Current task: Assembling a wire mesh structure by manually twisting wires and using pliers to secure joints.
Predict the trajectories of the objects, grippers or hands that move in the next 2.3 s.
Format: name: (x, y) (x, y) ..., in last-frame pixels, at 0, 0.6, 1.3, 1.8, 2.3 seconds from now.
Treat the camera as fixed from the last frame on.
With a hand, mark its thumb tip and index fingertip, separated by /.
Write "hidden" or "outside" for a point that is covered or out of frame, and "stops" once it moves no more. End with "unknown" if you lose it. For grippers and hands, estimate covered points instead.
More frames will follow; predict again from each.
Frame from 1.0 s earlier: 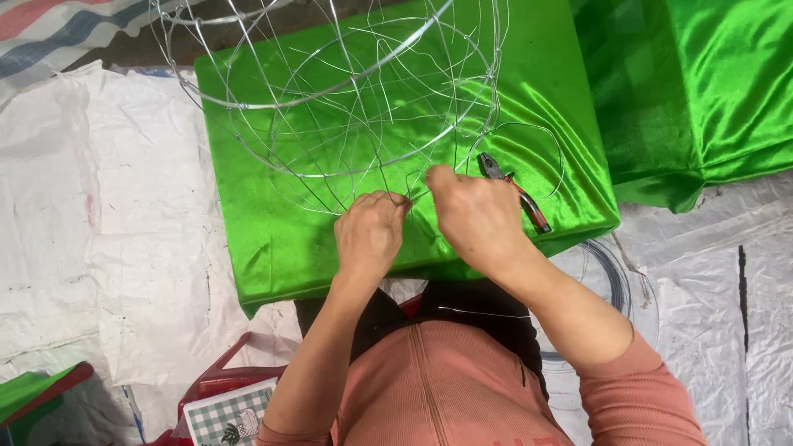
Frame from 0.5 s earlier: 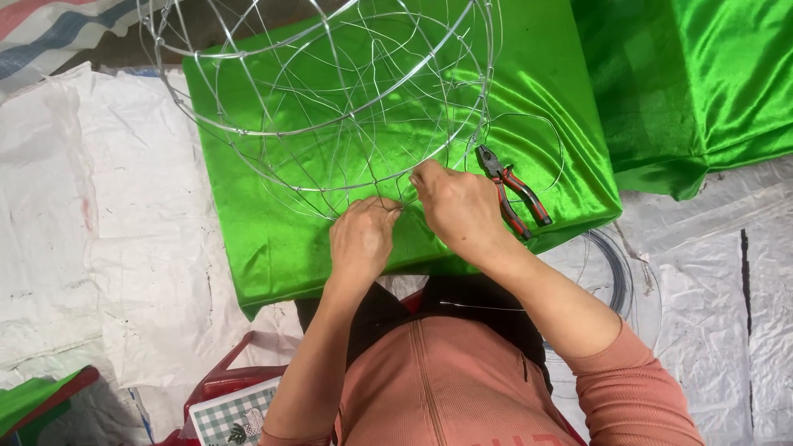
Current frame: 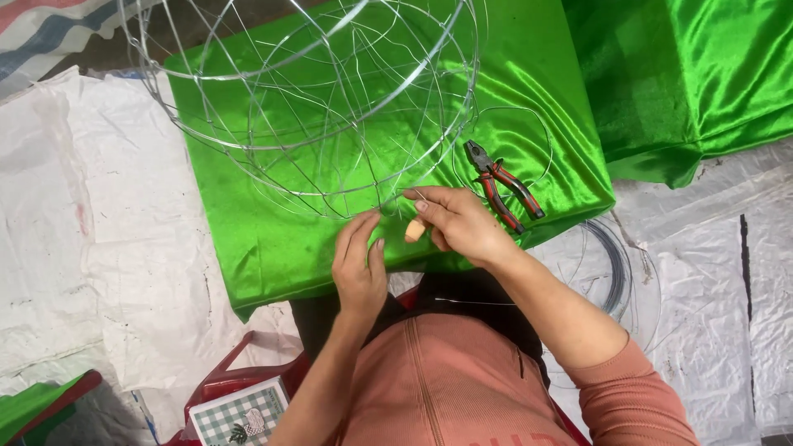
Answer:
wire mesh frame: (310, 93) (331, 97) (333, 87) (336, 81) (342, 84)
red and black pliers: (498, 182) (498, 182) (496, 177) (473, 232) (410, 235)
left hand: (375, 236)/(378, 212) (390, 232)/(393, 213) (377, 207)/(375, 184) (374, 189)/(371, 169) (381, 191)/(384, 175)
right hand: (419, 205)/(404, 194) (433, 212)/(411, 196) (497, 209)/(507, 196) (483, 270)/(493, 259) (442, 297)/(444, 275)

